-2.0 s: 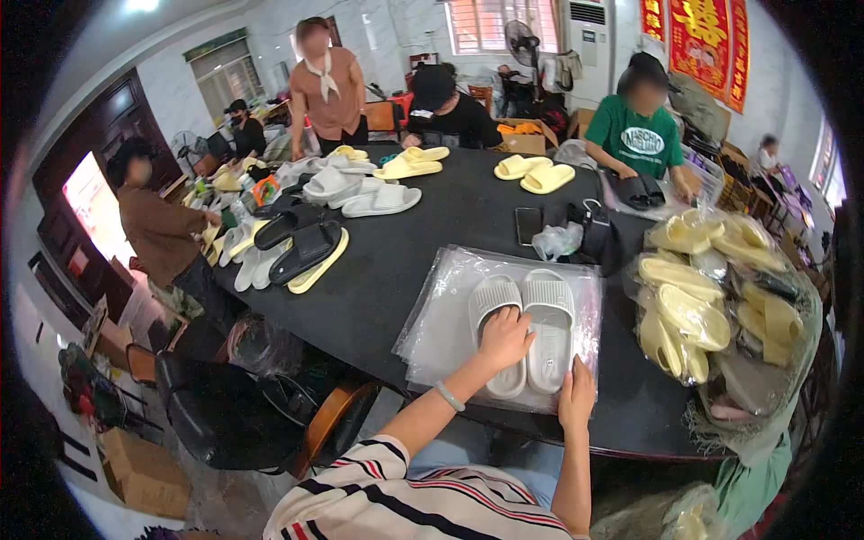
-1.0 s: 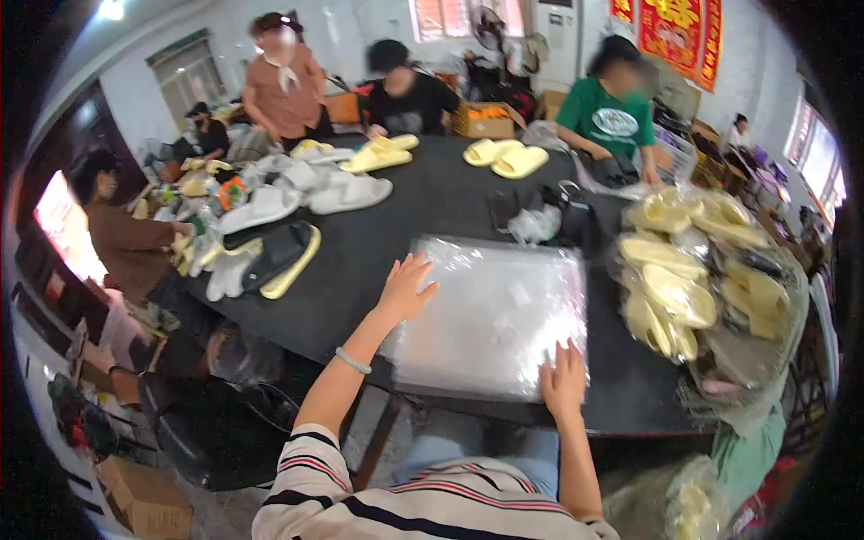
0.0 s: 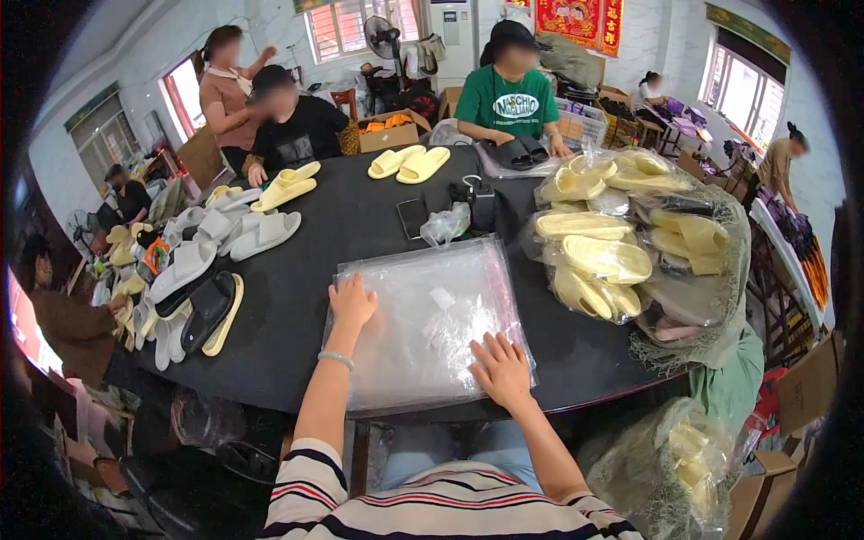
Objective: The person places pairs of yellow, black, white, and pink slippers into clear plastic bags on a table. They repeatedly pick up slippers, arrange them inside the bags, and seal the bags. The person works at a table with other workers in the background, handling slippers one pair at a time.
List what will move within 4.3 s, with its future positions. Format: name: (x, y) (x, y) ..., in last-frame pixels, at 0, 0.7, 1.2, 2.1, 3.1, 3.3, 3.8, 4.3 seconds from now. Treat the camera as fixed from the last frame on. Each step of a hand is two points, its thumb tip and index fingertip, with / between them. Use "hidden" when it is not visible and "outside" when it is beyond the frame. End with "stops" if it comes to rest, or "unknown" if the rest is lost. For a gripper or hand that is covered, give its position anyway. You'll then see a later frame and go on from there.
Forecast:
pair of yellow slippers: (606, 259) (606, 259) (606, 259) (623, 237) (433, 323) (431, 322) (410, 317) (414, 321)
clear plastic slipper bag: (606, 259) (606, 259) (606, 259) (623, 237) (447, 325) (445, 324) (431, 321) (427, 324)
left hand: (373, 296)/(355, 274) (386, 295)/(372, 274) (406, 337)/(392, 310) (413, 337)/(397, 310) (372, 303)/(369, 300) (376, 298)/(376, 303) (346, 294)/(342, 293) (364, 322)/(355, 306)
right hand: (475, 367)/(477, 343) (469, 367)/(472, 342) (630, 308)/(654, 300) (641, 246)/(665, 218) (519, 354)/(527, 330) (521, 352)/(523, 349) (533, 343)/(522, 353) (482, 328)/(472, 305)

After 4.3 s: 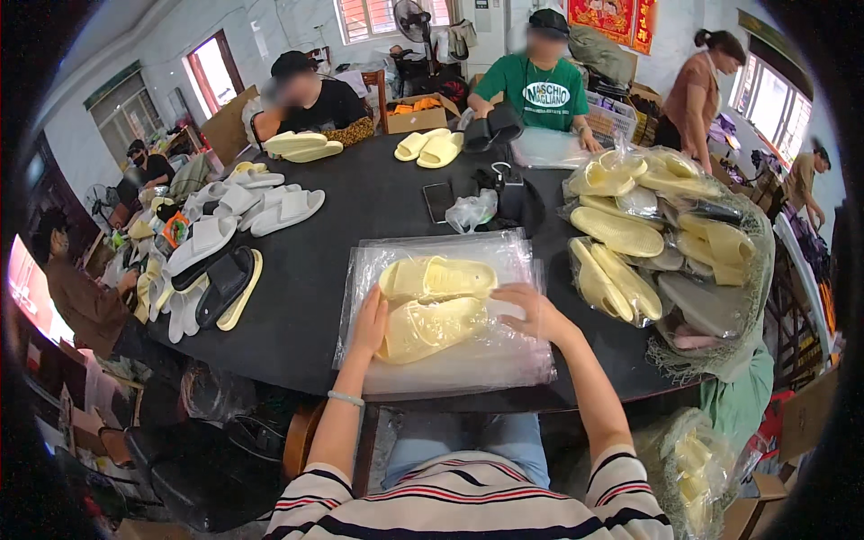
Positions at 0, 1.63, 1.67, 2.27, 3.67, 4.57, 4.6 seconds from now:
pair of yellow slippers: (435, 305) (625, 352) (613, 342) (458, 311) (483, 308) stops
left hand: (384, 303)/(377, 286) (425, 336)/(406, 302) (427, 340)/(409, 307) (416, 347)/(404, 317) (465, 313)/(457, 291) stops
right hand: (503, 319)/(496, 294) (605, 352)/(603, 328) (589, 348)/(586, 326) (498, 329)/(507, 308) (501, 337)/(501, 323) stops

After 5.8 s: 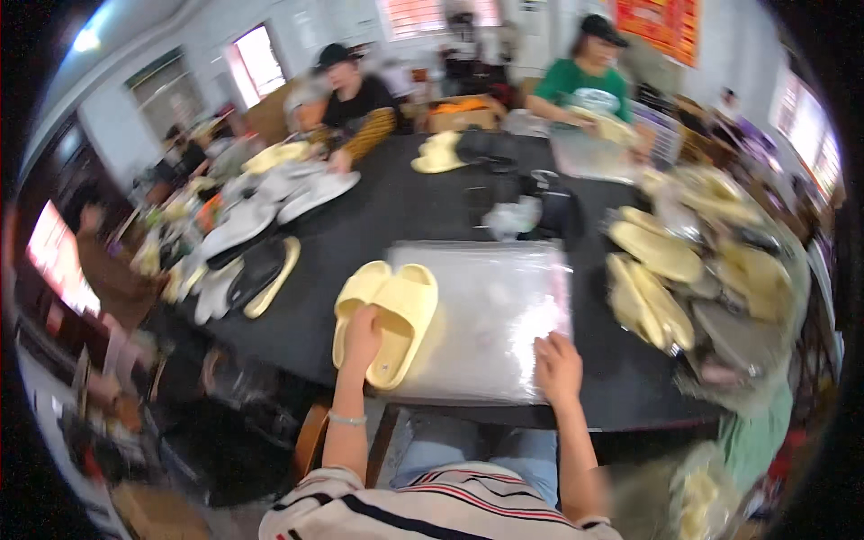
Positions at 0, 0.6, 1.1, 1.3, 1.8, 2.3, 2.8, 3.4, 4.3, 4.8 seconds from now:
pair of yellow slippers: (385, 319) (200, 242) (204, 229) stops
pair of yellow slippers: (648, 304) (648, 304) (648, 304) (648, 304) (648, 304) (648, 304) (643, 327) (572, 284) (478, 326) (480, 331)
clear plastic slipper bag: (648, 304) (648, 304) (648, 304) (648, 304) (648, 304) (648, 304) (643, 329) (577, 289) (496, 334) (493, 337)
left hand: (373, 321)/(372, 313) (235, 236)/(237, 220) (388, 309)/(372, 295) (399, 318)/(376, 300) (401, 337)/(388, 310) (399, 335)/(388, 309) (400, 337)/(389, 311) (471, 376)/(468, 341) (473, 373)/(470, 344) (442, 421)/(452, 398)
right hand: (543, 355)/(541, 343) (544, 354)/(541, 338) (566, 349)/(585, 325) (559, 338)/(580, 313) (586, 339)/(598, 321) (660, 334)/(636, 348) (652, 350)/(643, 362) (497, 337)/(530, 336) (544, 418)/(544, 415) (584, 362)/(569, 348)

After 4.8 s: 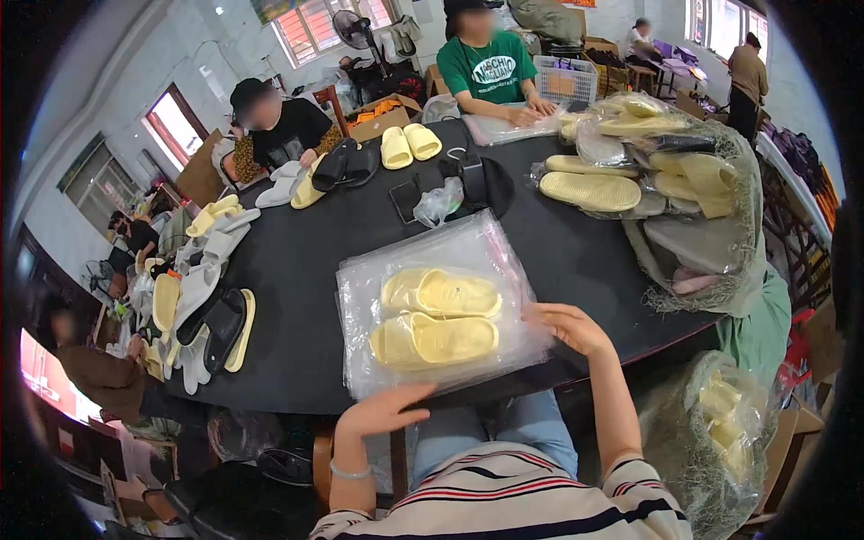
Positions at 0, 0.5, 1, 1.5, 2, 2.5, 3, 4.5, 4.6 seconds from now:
pair of yellow slippers: (436, 319) (439, 314) (428, 304) (450, 292) (571, 278) (648, 265) (413, 330) (553, 232) (543, 234)
left hand: (428, 415)/(432, 390) (404, 358)/(379, 333) (410, 362)/(381, 335) (415, 359)/(382, 335) (415, 361)/(382, 334) (374, 327)/(354, 309) (357, 339)/(356, 323) (370, 340)/(360, 324) (370, 341)/(360, 325)
right hand: (548, 316)/(530, 308) (480, 292)/(469, 274) (456, 320)/(443, 288) (448, 299)/(447, 288) (585, 277)/(590, 271) (631, 262)/(630, 250) (397, 341)/(393, 331) (552, 230)/(546, 224) (537, 236)/(535, 234)

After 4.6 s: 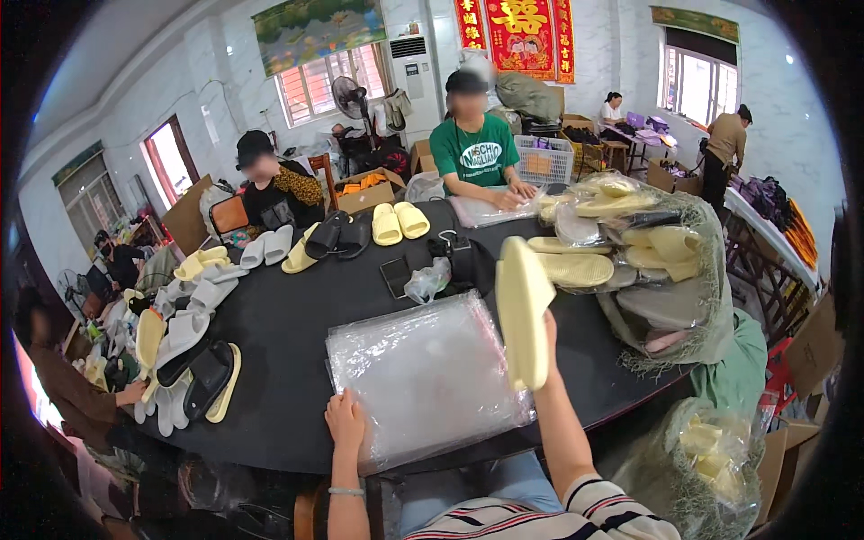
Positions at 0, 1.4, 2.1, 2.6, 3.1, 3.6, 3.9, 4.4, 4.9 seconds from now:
pair of yellow slippers: (524, 310) (417, 389) (429, 382) (358, 393) (270, 385) (259, 380) (249, 374) (235, 366) (236, 367)
left hand: (357, 406)/(347, 391) (349, 389)/(324, 375) (431, 396)/(434, 380) (355, 400)/(355, 395) (302, 410)/(280, 393) (280, 402)/(261, 390) (270, 392)/(252, 383) (257, 380)/(240, 374) (277, 384)/(260, 376)
right hand: (521, 312)/(519, 310) (489, 342)/(498, 321) (490, 364)/(483, 347) (485, 369)/(479, 357) (486, 368)/(481, 356) (492, 363)/(485, 355) (492, 362)/(487, 353) (497, 361)/(489, 353) (509, 349)/(505, 330)

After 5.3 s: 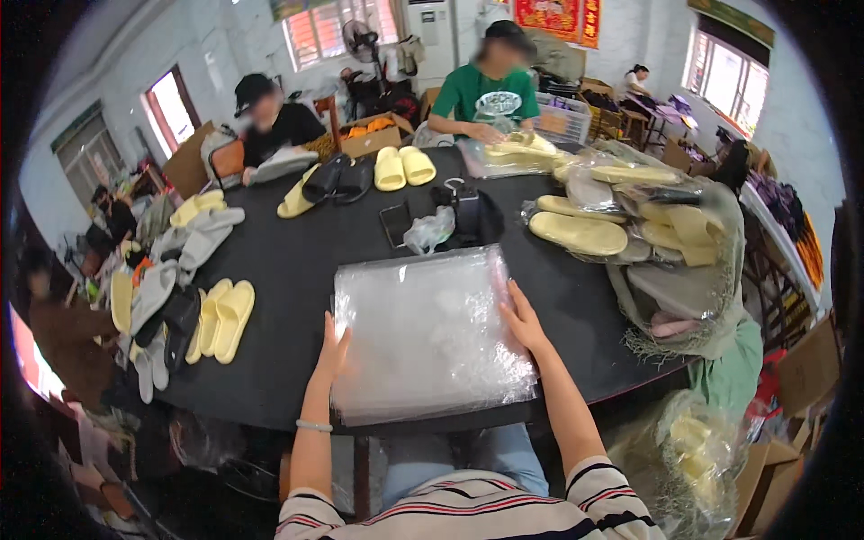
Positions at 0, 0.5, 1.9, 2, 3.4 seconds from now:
pair of yellow slippers: (578, 229) (578, 229) (438, 333) stops
clear plastic slipper bag: (578, 229) (578, 229) (447, 337) stops
left hand: (346, 331)/(329, 313) (337, 351)/(334, 331) (343, 354)/(342, 335) (343, 354)/(342, 334) (349, 361)/(342, 347)
right hand: (501, 308)/(508, 283) (522, 281)/(544, 261) (429, 425)/(409, 402) (442, 413)/(424, 387) (546, 373)/(529, 380)

